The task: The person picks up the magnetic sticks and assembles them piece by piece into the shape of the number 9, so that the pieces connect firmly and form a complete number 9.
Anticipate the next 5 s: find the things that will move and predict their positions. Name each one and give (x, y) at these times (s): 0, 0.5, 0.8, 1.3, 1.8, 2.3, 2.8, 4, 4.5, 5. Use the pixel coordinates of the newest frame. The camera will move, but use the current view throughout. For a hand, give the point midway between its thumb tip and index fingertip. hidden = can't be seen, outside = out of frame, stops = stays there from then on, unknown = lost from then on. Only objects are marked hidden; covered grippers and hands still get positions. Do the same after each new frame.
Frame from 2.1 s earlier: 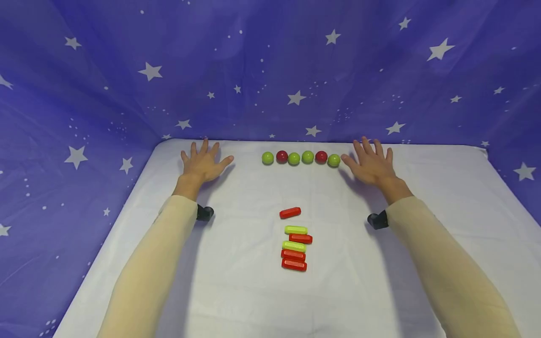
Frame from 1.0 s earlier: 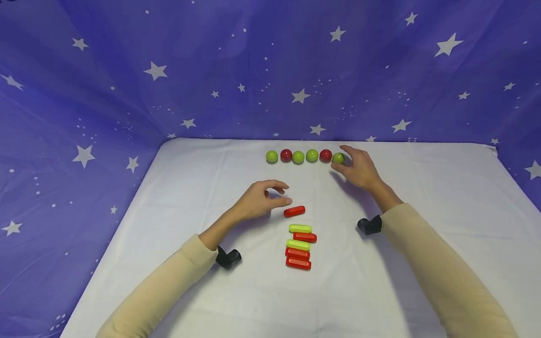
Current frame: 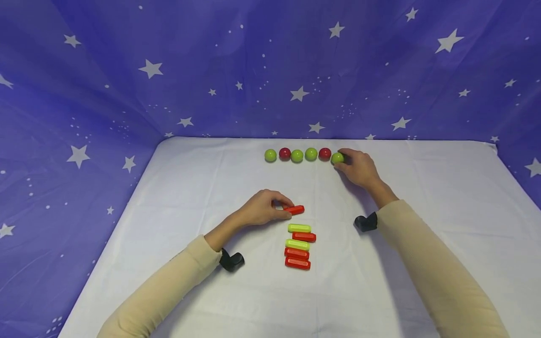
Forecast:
green magnetic ball: (337, 159) (338, 160) (338, 160) (337, 166) (323, 177) (320, 181) stops
red magnetic stick: (293, 210) (293, 210) (294, 211) (294, 210) (294, 210) (294, 210) (294, 209) (301, 188) (299, 179) (303, 180)
left hand: (291, 214) (291, 213) (291, 213) (291, 213) (291, 214) (291, 213) (290, 212) (298, 189) (298, 180) (301, 180)

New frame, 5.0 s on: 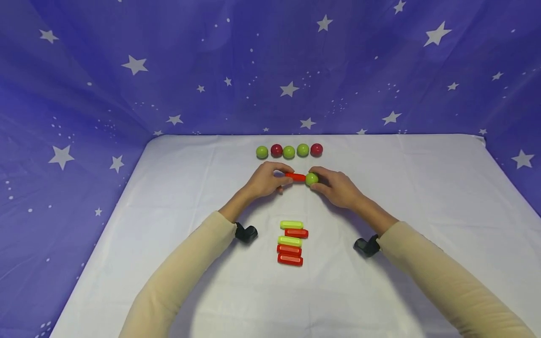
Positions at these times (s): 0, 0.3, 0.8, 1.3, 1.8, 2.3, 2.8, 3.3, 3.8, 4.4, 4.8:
green magnetic ball: (262, 152) (262, 152) (262, 152) (262, 152) (262, 152) (262, 152) (262, 153) (261, 155) (262, 161) (274, 175) (277, 176)
left hand: (292, 177) (292, 179) (292, 178) (290, 178) (269, 160) (261, 148) (262, 151) (261, 154) (263, 161) (276, 175) (278, 177)

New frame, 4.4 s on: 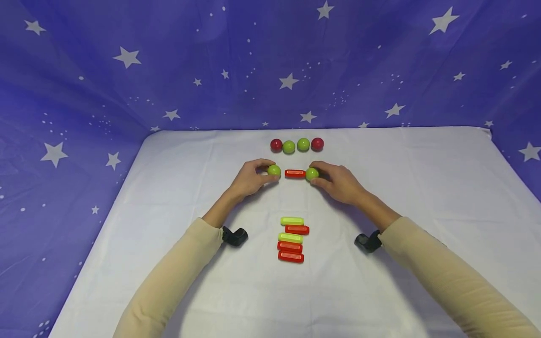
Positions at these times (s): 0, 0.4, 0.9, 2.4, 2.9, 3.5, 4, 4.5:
yellow magnetic stick: (292, 222) (292, 222) (292, 222) (292, 222) (292, 222) (293, 220) (285, 212) (275, 201)
left hand: (275, 171) (278, 173) (279, 173) (274, 176) (284, 202) (289, 216) (281, 210) (274, 201)

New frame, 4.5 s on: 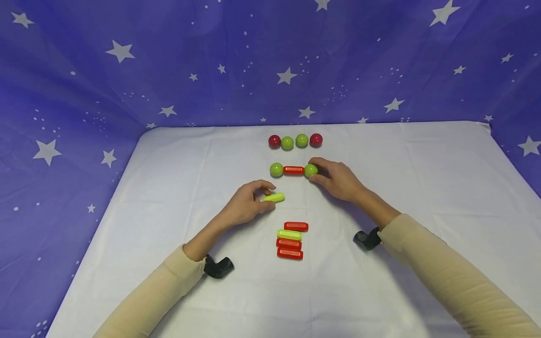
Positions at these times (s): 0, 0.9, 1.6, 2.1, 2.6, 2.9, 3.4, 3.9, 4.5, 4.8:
yellow magnetic stick: (274, 198) (271, 192) (270, 189) (271, 184) (271, 184) (271, 184) (274, 185) stops
left hand: (273, 198) (272, 189) (269, 182) (265, 179) (267, 179) (268, 179) (271, 181) stops

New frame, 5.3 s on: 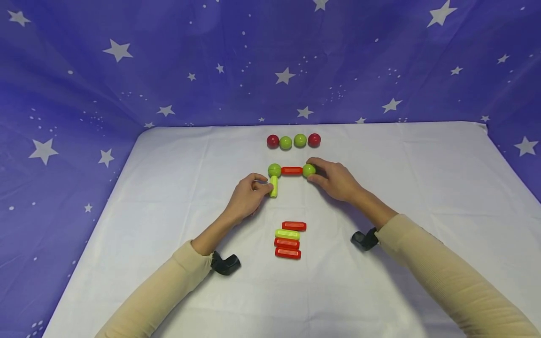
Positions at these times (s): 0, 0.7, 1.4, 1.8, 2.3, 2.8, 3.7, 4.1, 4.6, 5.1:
red magnetic ball: (272, 142) (272, 142) (272, 142) (272, 142) (272, 142) (272, 142) (269, 145) (269, 146) (268, 147) (264, 151)
left hand: (269, 183) (267, 182) (264, 160) (265, 148) (269, 140) (272, 142) (271, 144) (269, 145) (270, 146) (265, 151)

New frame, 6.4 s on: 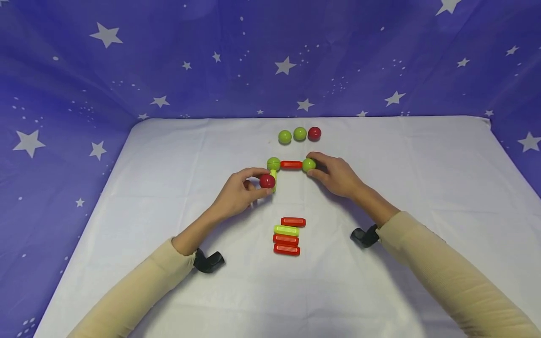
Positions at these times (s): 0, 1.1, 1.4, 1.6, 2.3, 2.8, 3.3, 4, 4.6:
red magnetic ball: (267, 181) (270, 198) stops
left hand: (268, 184) (271, 202) (272, 201) (272, 197) (278, 196) stops

